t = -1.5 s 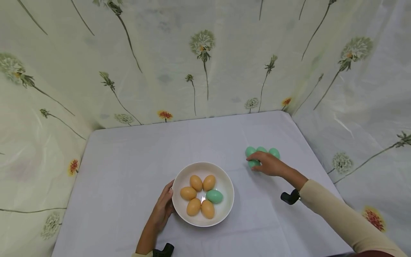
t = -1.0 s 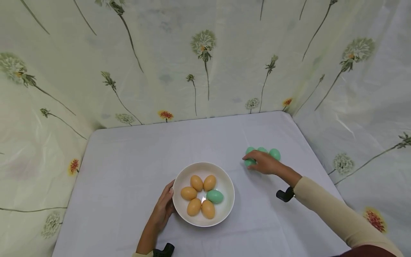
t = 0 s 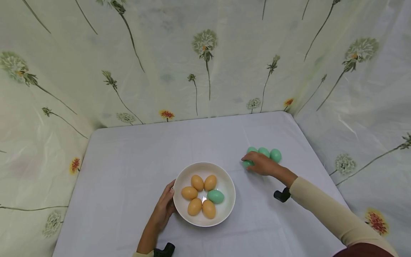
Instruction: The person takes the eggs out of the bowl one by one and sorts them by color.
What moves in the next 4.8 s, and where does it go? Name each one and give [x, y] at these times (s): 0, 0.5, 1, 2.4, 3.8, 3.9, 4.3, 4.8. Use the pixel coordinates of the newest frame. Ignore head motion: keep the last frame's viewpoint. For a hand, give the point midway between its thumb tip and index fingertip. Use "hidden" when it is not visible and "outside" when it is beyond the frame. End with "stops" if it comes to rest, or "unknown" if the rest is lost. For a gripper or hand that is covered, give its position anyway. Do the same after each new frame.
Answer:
green egg: [216, 196] [216, 196] [216, 196] [216, 197] [217, 198] [217, 196] [221, 186] [247, 168]
right hand: [251, 163] [254, 160] [244, 161] [221, 196] [221, 199] [222, 199] [226, 188] [250, 168]

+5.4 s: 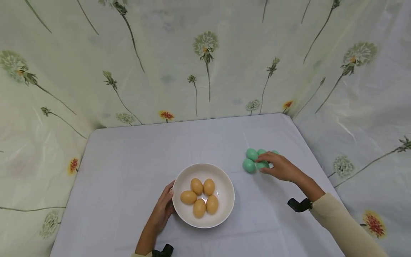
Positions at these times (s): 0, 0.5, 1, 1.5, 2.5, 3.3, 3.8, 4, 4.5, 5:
right hand: [265, 165] [263, 166] [263, 167] [263, 167] [266, 165] [232, 172] [217, 185] [215, 187] [212, 189] [210, 190]

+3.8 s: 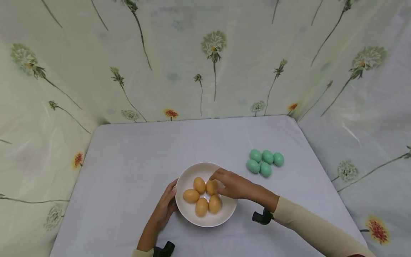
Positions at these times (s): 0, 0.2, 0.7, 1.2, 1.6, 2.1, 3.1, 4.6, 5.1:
orange egg: [212, 187] [211, 188] [210, 190] [209, 190] [210, 189] [225, 180] [257, 192] [259, 197] [259, 197]
right hand: [221, 185] [218, 187] [215, 188] [213, 189] [214, 188] [228, 179] [259, 190] [260, 182] [230, 175]

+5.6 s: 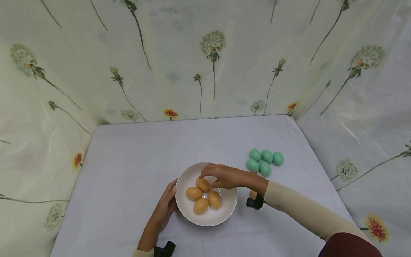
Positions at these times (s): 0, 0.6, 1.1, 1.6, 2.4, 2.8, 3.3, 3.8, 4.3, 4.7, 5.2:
orange egg: [203, 185] [205, 188] [205, 189] [211, 179] [253, 173] [270, 181] [275, 191] [273, 193] [273, 194] [270, 196] [270, 196]
right hand: [213, 181] [210, 188] [209, 189] [214, 180] [254, 175] [270, 183] [274, 190] [271, 192] [271, 192] [274, 184] [251, 169]

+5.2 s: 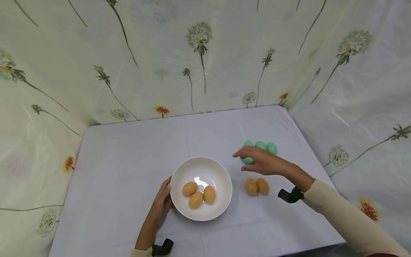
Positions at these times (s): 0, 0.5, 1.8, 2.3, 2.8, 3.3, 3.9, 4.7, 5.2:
orange egg: [189, 188] [189, 188] [189, 191] [189, 190] [198, 178] [226, 163] [262, 165] [275, 180] [273, 183]
right hand: [244, 162] [213, 169] [196, 189] [195, 189] [203, 179] [230, 165] [263, 165] [276, 178] [274, 181]

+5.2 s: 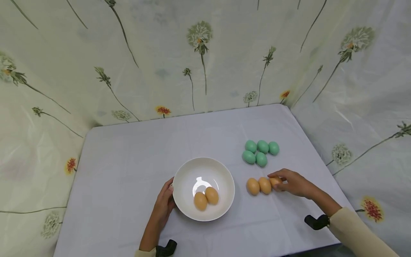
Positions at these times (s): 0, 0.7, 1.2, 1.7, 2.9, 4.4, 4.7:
orange egg: [211, 196] [211, 196] [211, 196] [211, 196] [212, 197] [231, 173] [256, 165]
right hand: [276, 180] [278, 177] [267, 162] [236, 168] [218, 194] [236, 173] [258, 165]

